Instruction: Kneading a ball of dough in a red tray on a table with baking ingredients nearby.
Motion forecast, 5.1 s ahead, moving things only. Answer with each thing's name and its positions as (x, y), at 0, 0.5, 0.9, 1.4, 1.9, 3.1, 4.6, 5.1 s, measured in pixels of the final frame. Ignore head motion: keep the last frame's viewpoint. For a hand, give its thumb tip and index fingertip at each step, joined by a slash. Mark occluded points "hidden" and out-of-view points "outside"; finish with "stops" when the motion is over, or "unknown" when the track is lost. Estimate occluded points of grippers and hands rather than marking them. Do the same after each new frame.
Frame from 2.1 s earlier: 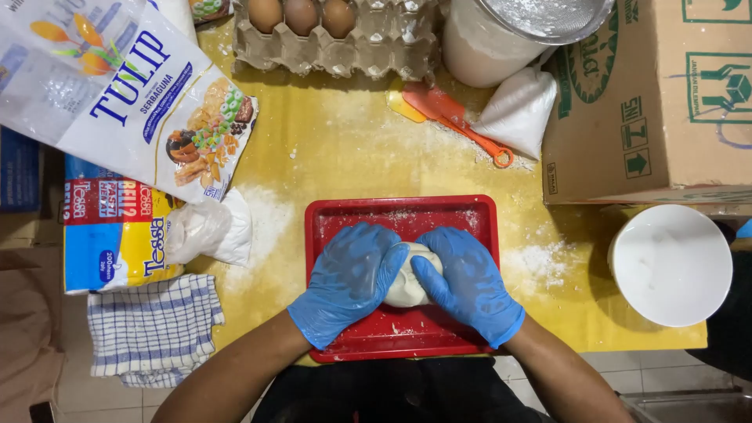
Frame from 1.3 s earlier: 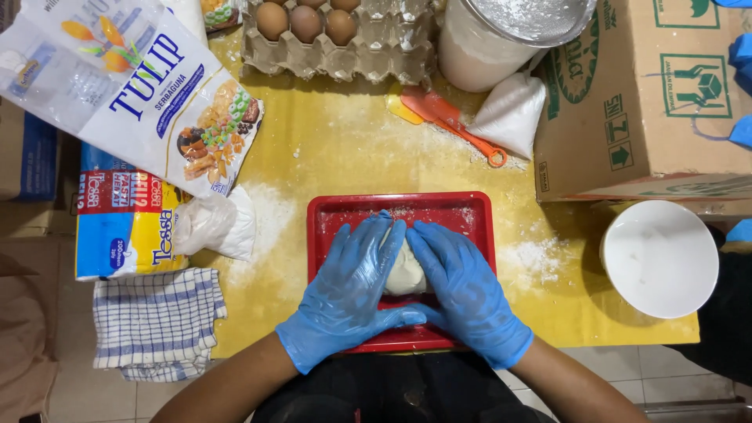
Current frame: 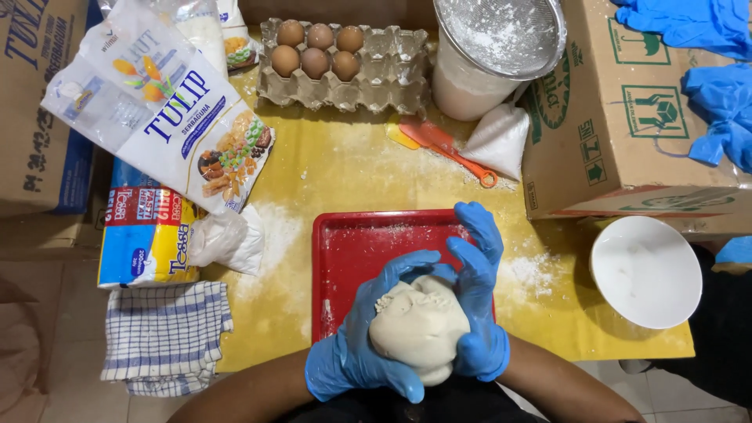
ball of white dough: (418, 328) (425, 305) (406, 298) (406, 280) (405, 281) (408, 298) (405, 281) (412, 289)
left hand: (415, 392)/(433, 257) (432, 305)/(423, 272) (390, 331)/(395, 258) (401, 297)/(400, 251) (395, 313)/(382, 239) (417, 311)/(394, 311) (402, 313)/(397, 247) (388, 291)/(398, 266)
right hand: (468, 335)/(451, 247) (412, 343)/(414, 274) (414, 338)/(411, 263) (422, 295)/(423, 265) (428, 298)/(431, 253) (397, 322)/(407, 258) (409, 310)/(408, 249) (418, 301)/(428, 277)

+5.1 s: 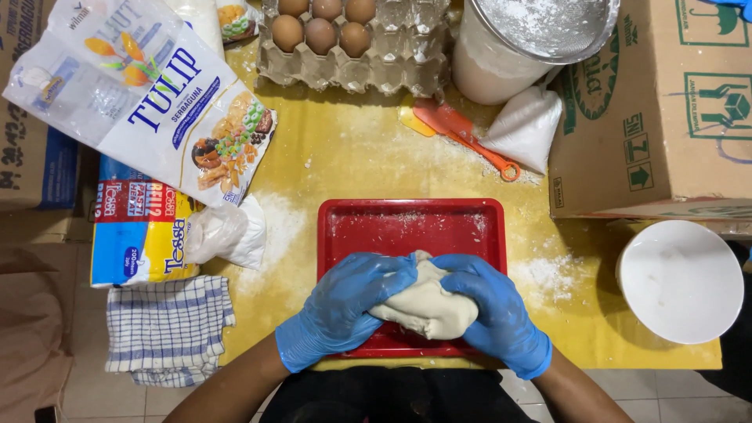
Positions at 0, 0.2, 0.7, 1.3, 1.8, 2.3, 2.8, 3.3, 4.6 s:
ball of white dough: (424, 300) (424, 294) (422, 307) (408, 282) (416, 271) (418, 317) (420, 361) (415, 321) (413, 298)
left hand: (398, 302)/(409, 276) (401, 296)/(413, 286) (415, 328)/(416, 286) (415, 295)/(390, 273) (418, 310)/(413, 230) (359, 242)/(401, 244) (405, 289)/(436, 231) (417, 312)/(417, 249) (418, 354)/(400, 251)
right hand: (430, 311)/(442, 286) (434, 320)/(448, 298) (438, 316)/(437, 288) (432, 307)/(422, 274) (417, 292)/(429, 232) (472, 328)/(433, 282) (458, 375)/(429, 261) (440, 373)/(451, 251) (440, 316)/(423, 297)

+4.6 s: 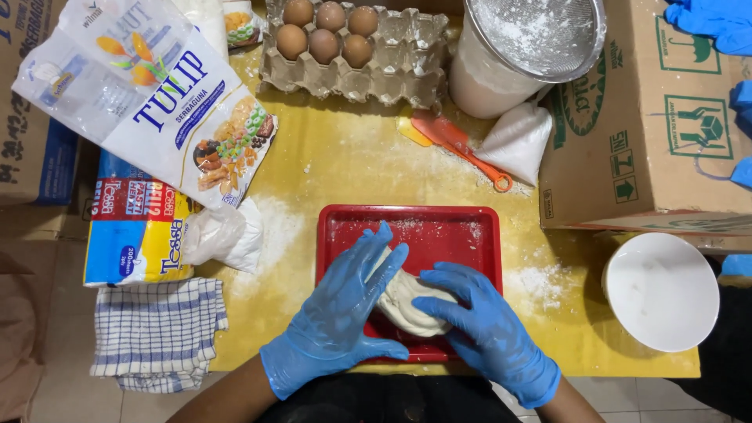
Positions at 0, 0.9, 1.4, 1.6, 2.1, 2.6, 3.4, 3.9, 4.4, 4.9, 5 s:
ball of white dough: (410, 300) (416, 299) (415, 271) (414, 267) (416, 292) (413, 287) (418, 285) (413, 290) (410, 289) (416, 283) (415, 282)
left hand: (415, 355)/(400, 253) (417, 318)/(402, 261) (415, 306)/(395, 226) (405, 330)/(410, 252) (398, 318)/(386, 249) (413, 318)/(395, 250) (384, 303)/(376, 249) (357, 301)/(349, 258) (342, 323)/(349, 248) (351, 302)/(376, 262) (353, 301)/(377, 256)
right hand: (436, 319)/(420, 299) (418, 321)/(429, 271) (432, 308)/(452, 248) (424, 315)/(429, 254) (426, 309)/(434, 256) (428, 310)/(431, 268) (466, 295)/(469, 275) (478, 309)/(487, 275) (495, 331)/(472, 272) (474, 314)/(464, 265) (473, 313)/(474, 255)

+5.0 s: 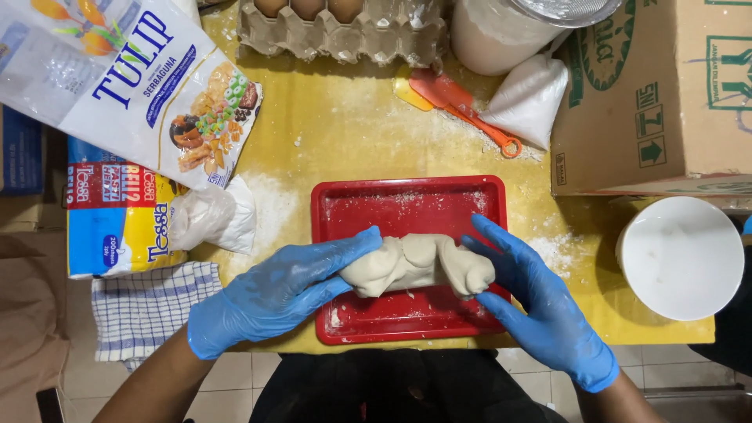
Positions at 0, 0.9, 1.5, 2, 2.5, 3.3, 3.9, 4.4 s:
ball of white dough: (415, 263) (413, 262) (411, 255) (410, 249) (409, 260) (412, 269) (407, 272) (421, 278)
left hand: (348, 286)/(372, 238) (405, 273)/(402, 267) (405, 267)/(400, 256) (392, 242)/(395, 213) (407, 270)/(394, 212) (400, 311)/(399, 228) (385, 244)/(383, 220) (438, 318)/(412, 244)
right hand: (477, 294)/(478, 232) (429, 282)/(433, 277) (424, 248)/(434, 250) (433, 248)/(440, 216) (409, 268)/(430, 213) (444, 283)/(431, 234) (440, 304)/(440, 258) (410, 300)/(423, 244)

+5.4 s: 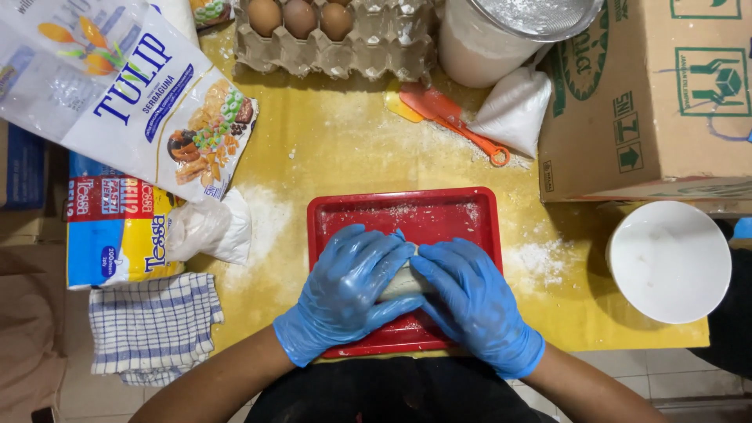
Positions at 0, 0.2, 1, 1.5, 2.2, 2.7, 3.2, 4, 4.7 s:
ball of white dough: (405, 276) (407, 277) (420, 309) (409, 298) (416, 292) (413, 279) (415, 277) (400, 275) (399, 281)
left hand: (425, 297)/(411, 246) (414, 320)/(406, 239) (408, 353)/(418, 239) (429, 313)/(424, 250) (443, 326)/(419, 290) (437, 321)/(424, 282) (417, 338)/(406, 258) (400, 290)/(395, 241) (403, 329)/(396, 245)
right hand: (414, 297)/(417, 259) (409, 315)/(421, 246) (482, 302)/(433, 222) (448, 330)/(456, 212) (411, 290)/(419, 266) (407, 287)/(428, 275) (414, 324)/(438, 223) (401, 294)/(411, 262) (411, 312)/(404, 254)

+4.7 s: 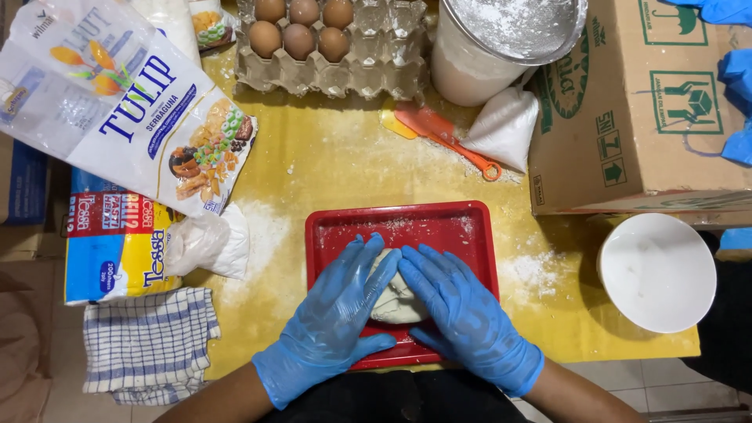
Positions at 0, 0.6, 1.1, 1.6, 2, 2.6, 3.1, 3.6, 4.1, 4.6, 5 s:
ball of white dough: (397, 291) (399, 291) (412, 350) (423, 365) (406, 319) (440, 322) (400, 292) (400, 287) (410, 284) (408, 286) (408, 272)
left hand: (402, 339)/(394, 256) (390, 338)/(385, 235) (361, 290)/(413, 222) (418, 315)/(456, 246) (423, 292)/(417, 278) (335, 280)/(369, 230) (364, 320)/(358, 242) (398, 322)/(389, 248) (401, 302)/(393, 250) (411, 326)/(411, 246) (408, 311)/(405, 226)
right hand: (409, 323)/(403, 264) (403, 336)/(403, 254) (452, 351)/(414, 303) (470, 334)/(454, 271) (421, 368)/(438, 253) (447, 344)/(447, 281) (422, 316)/(415, 280) (412, 313)/(418, 268) (434, 262)/(432, 241) (399, 329)/(420, 249) (397, 316)/(411, 234)

